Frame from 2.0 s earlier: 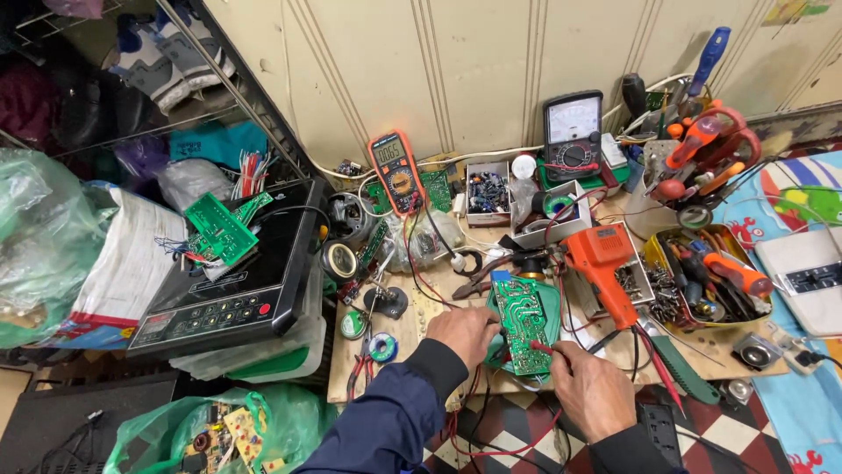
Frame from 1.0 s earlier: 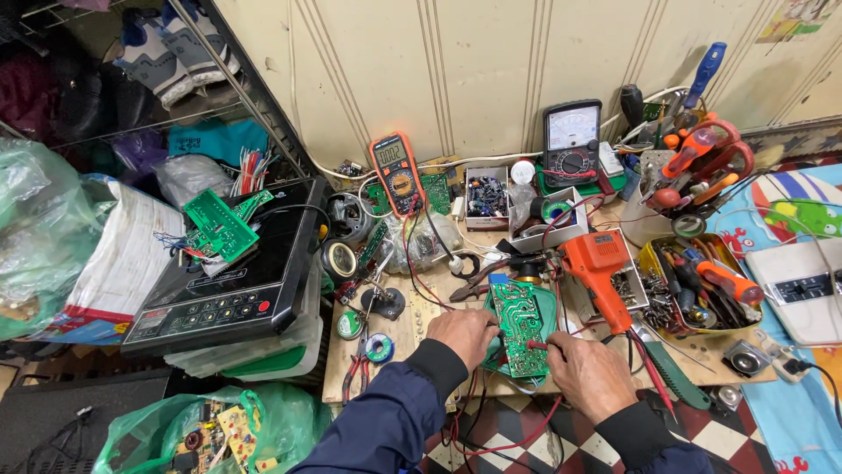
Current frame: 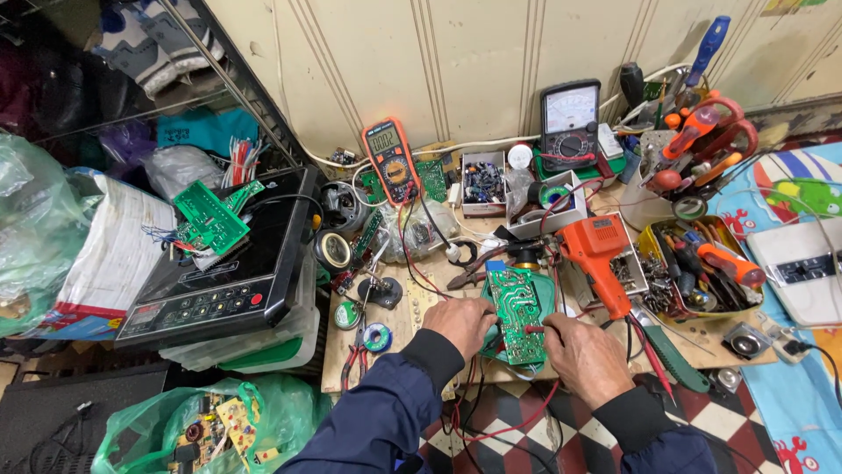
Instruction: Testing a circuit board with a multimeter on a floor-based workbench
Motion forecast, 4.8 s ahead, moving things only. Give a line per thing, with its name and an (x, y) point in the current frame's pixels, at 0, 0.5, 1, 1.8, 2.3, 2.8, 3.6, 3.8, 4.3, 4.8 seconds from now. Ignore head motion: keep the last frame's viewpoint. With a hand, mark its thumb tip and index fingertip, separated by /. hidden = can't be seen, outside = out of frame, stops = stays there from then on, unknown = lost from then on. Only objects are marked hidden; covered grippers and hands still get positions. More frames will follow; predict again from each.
red multimeter test probe: (538, 329) (561, 294) (554, 290) (553, 291) (547, 294) stops
right hand: (550, 335)/(549, 332) (573, 299)/(567, 295) (563, 292)/(557, 290) (563, 293)/(556, 290) (555, 293)/(550, 291) (547, 292)/(552, 298) (553, 291)/(554, 292) stops

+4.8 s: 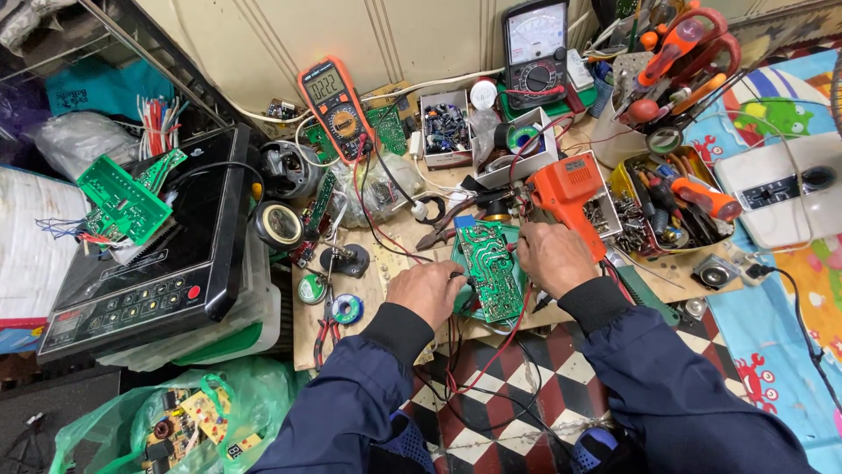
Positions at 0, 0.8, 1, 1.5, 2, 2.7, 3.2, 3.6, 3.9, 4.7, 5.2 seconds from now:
red multimeter test probe: (514, 246) (514, 248) (514, 248) (515, 248) (514, 247) (514, 249) (522, 240) (461, 265) (456, 264) (462, 273) (474, 275)
black multimeter test probe: (460, 276) (462, 277) (462, 277) (461, 277) (461, 276) (460, 279) (452, 269) (487, 286) (490, 274) (506, 268) (521, 268)
left hand: (458, 279)/(457, 272) (458, 280)/(457, 273) (458, 280)/(458, 273) (459, 278)/(458, 271) (459, 278)/(459, 271) (456, 280)/(455, 274) (456, 276)/(456, 262) (477, 320)/(480, 281) (470, 327)/(466, 281) (343, 132)/(337, 123) (343, 132)/(334, 126)
right hand: (524, 238)/(525, 243) (525, 238)/(526, 247) (525, 239)/(527, 247) (525, 239)/(527, 247) (526, 238)/(526, 245) (524, 244)/(524, 243) (540, 255)/(524, 246) (521, 272)/(493, 274) (498, 284)/(480, 277) (511, 286)/(489, 288) (524, 288)/(501, 291)

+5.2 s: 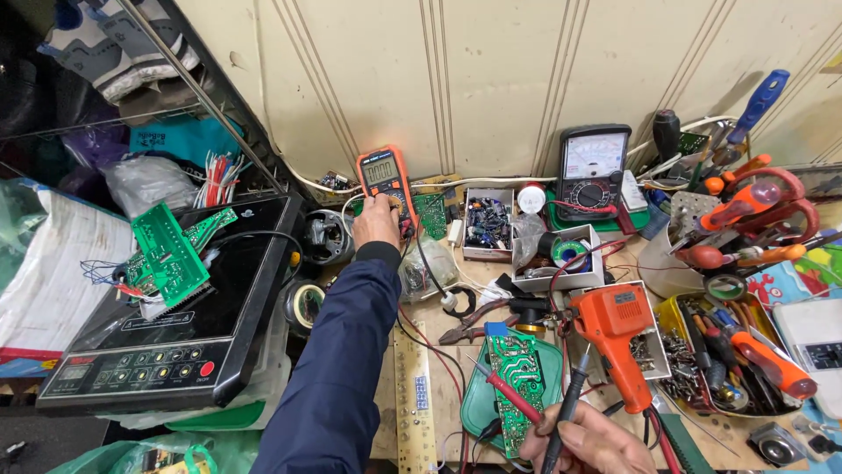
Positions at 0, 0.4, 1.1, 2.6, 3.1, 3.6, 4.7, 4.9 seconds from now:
red multimeter test probe: (514, 398) (515, 401) (511, 376) (593, 381) (583, 369) (580, 369) (579, 363) (579, 374)
black multimeter test probe: (570, 402) (570, 404) (559, 385) (500, 389) (512, 383) (507, 374) (500, 371) (500, 373)
orange digital multimeter's rotary dial: (389, 203) (390, 201) (388, 199) (408, 214) stops
left hand: (394, 212)/(387, 205) (393, 207)/(389, 207) (390, 208)/(388, 198) (493, 403)/(494, 382) (505, 395)/(504, 376) (499, 386)/(498, 368) (488, 383)/(486, 366) (488, 384)/(488, 367)
right hand: (572, 427)/(544, 423) (572, 435)/(544, 431) (568, 409)/(539, 398) (604, 400)/(598, 382) (597, 378)/(586, 369) (593, 377)/(580, 366) (594, 373)/(584, 363) (597, 376)/(585, 371)

